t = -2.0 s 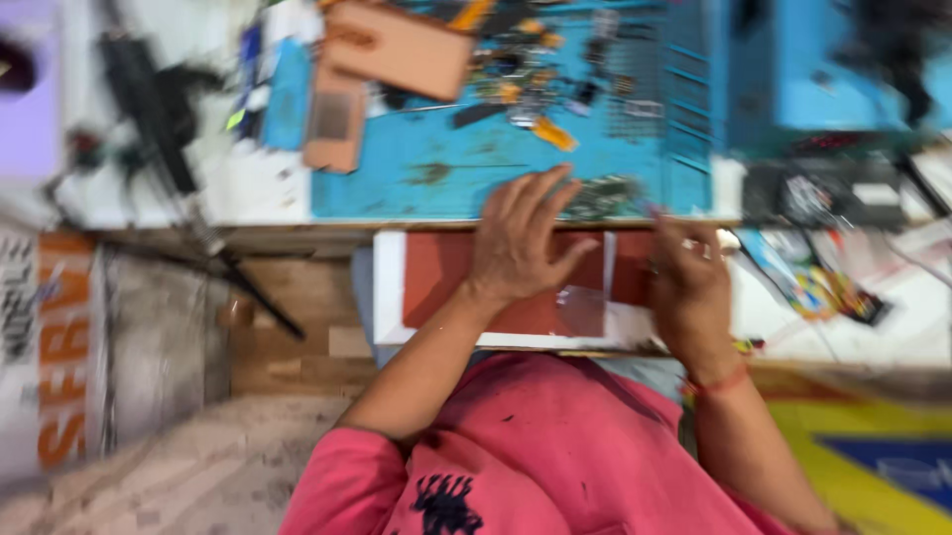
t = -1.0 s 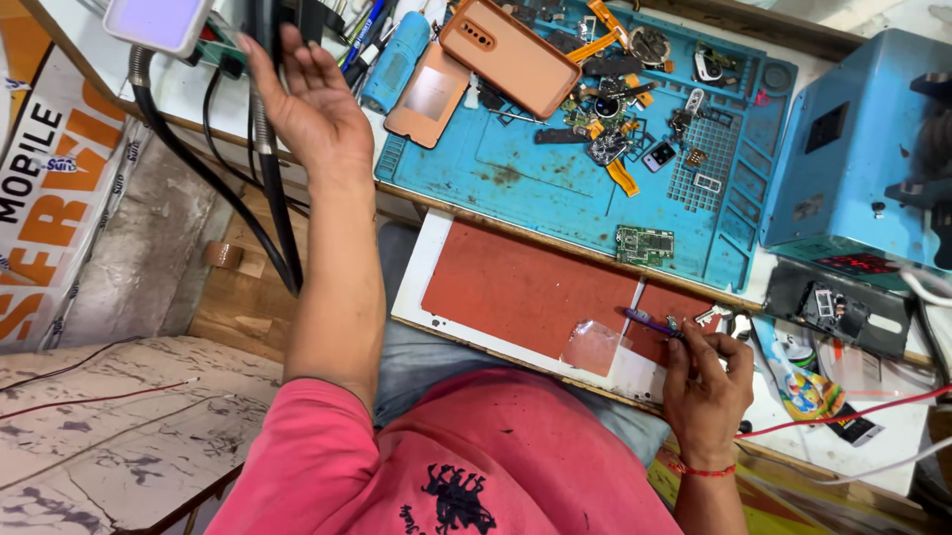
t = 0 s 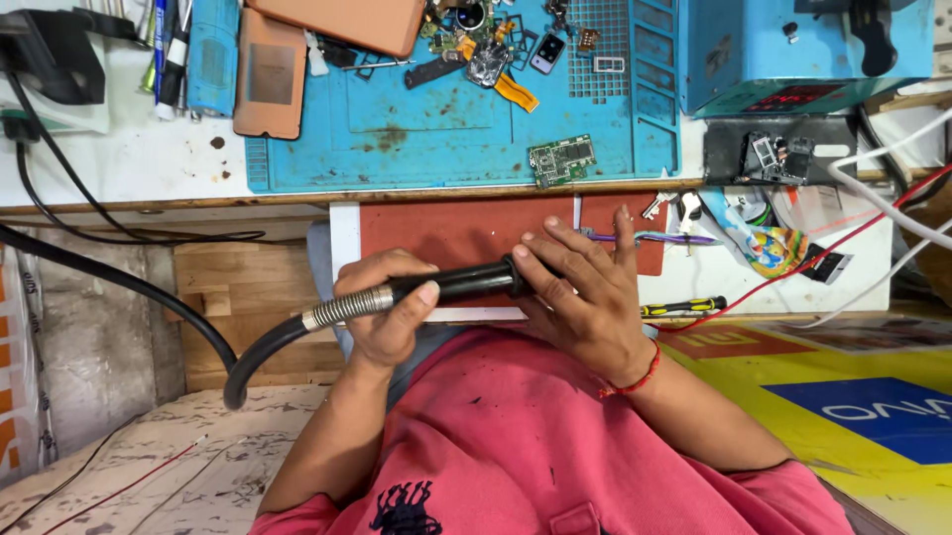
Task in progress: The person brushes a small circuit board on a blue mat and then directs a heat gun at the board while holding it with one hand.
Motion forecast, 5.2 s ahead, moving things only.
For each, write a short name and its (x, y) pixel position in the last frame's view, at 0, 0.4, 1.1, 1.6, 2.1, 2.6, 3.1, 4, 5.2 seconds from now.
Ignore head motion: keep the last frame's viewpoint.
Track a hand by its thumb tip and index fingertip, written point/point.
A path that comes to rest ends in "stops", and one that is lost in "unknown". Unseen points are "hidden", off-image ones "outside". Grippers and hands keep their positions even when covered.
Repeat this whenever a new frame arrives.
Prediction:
black heat gun with hose: (464, 281) (439, 240) (440, 122) (448, 126) (447, 133) (453, 136) (451, 156) (434, 131) (456, 159)
left hand: (429, 284)/(428, 270) (453, 221)/(449, 204) (461, 103)/(454, 110) (476, 111)/(468, 119) (476, 109)/(470, 117) (484, 111)/(476, 113) (481, 132)/(472, 129) (468, 111)/(464, 120) (482, 132)/(474, 133)
right hand: (517, 297)/(516, 255) (522, 265)/(545, 186) (576, 182)/(588, 131) (577, 181)/(594, 131) (589, 167)/(593, 129) (596, 168)/(592, 132) stops

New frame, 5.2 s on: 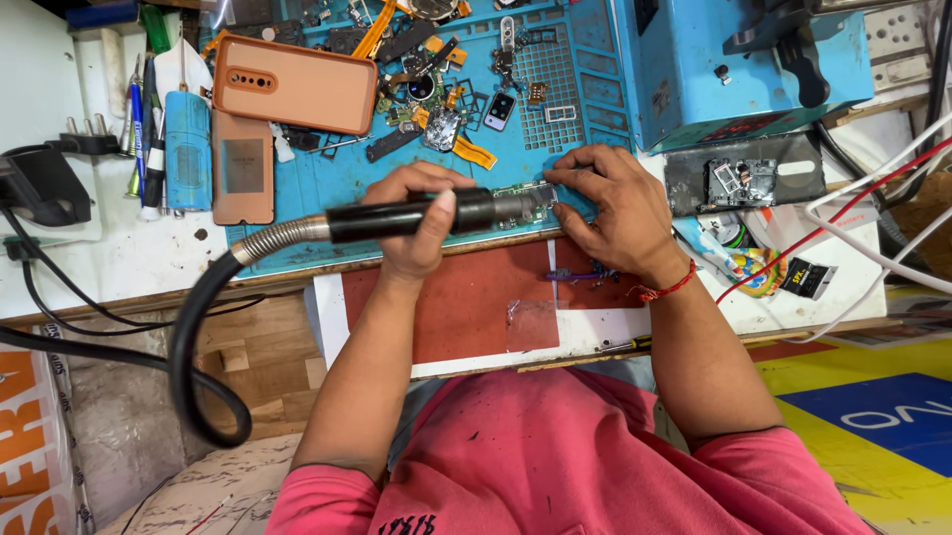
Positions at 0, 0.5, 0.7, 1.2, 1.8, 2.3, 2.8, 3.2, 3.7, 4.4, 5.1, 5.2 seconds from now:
black heat gun with hose: (419, 215) (407, 223) (415, 227) (435, 241) (439, 248) (438, 250) (438, 250) (438, 251) (439, 251) stops
thin metal tweezers: (338, 144) (338, 144) (338, 144) (338, 144) (338, 144) (338, 152) (342, 152) (342, 153) (345, 149) (357, 144) stops
left hand: (444, 187)/(438, 187) (431, 199)/(428, 200) (441, 203)/(437, 201) (459, 218)/(445, 211) (469, 229)/(450, 221) (468, 231)/(449, 222) (466, 230)/(447, 221) (466, 231)/(449, 221) (468, 231)/(451, 223) stops
right hand: (560, 209)/(548, 176) (559, 208)/(548, 177) (559, 207)/(548, 175) (538, 174)/(533, 158) (352, 135)/(361, 130) (361, 144)/(361, 134) (363, 144)/(367, 140) (361, 152)/(357, 135) (357, 142)/(361, 137) (364, 140)/(366, 132) (371, 151)/(357, 136) (368, 148)/(353, 122)

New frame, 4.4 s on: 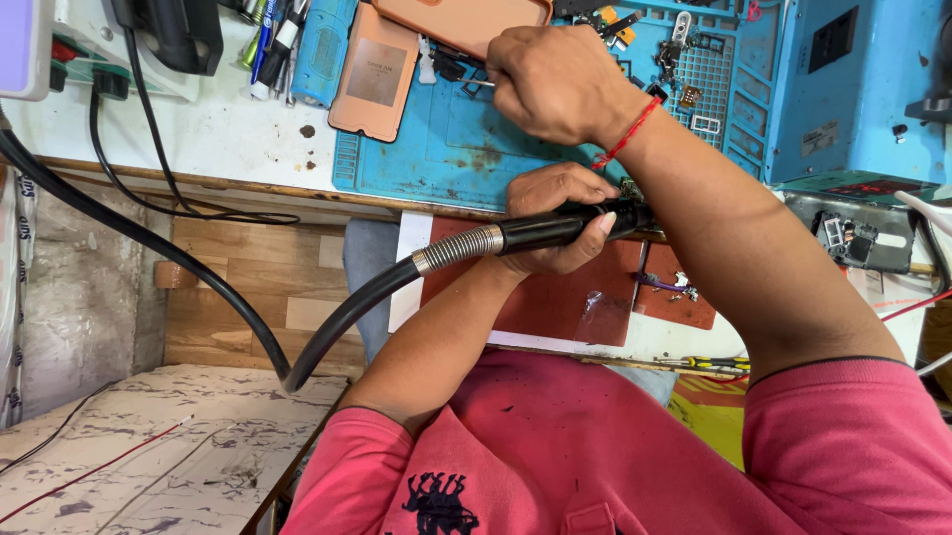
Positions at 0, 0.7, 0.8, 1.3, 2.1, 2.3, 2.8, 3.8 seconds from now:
black heat gun with hose: (568, 224) (573, 225) (573, 225) (558, 215) (549, 188) (558, 199) (562, 193) (42, 23)
left hand: (611, 214)/(594, 201) (612, 215)/(595, 201) (613, 217)/(596, 203) (597, 199)/(584, 187) (584, 174)/(575, 171) (590, 178)/(578, 173) (595, 180)/(585, 170) (4, 123)/(19, 67)
right hand: (506, 83)/(507, 75) (516, 97)/(506, 76) (520, 92)/(516, 59) (702, 204)/(711, 185) (676, 221)/(693, 187) (677, 220)/(695, 186) (679, 221)/(697, 187) (669, 214)/(673, 181)

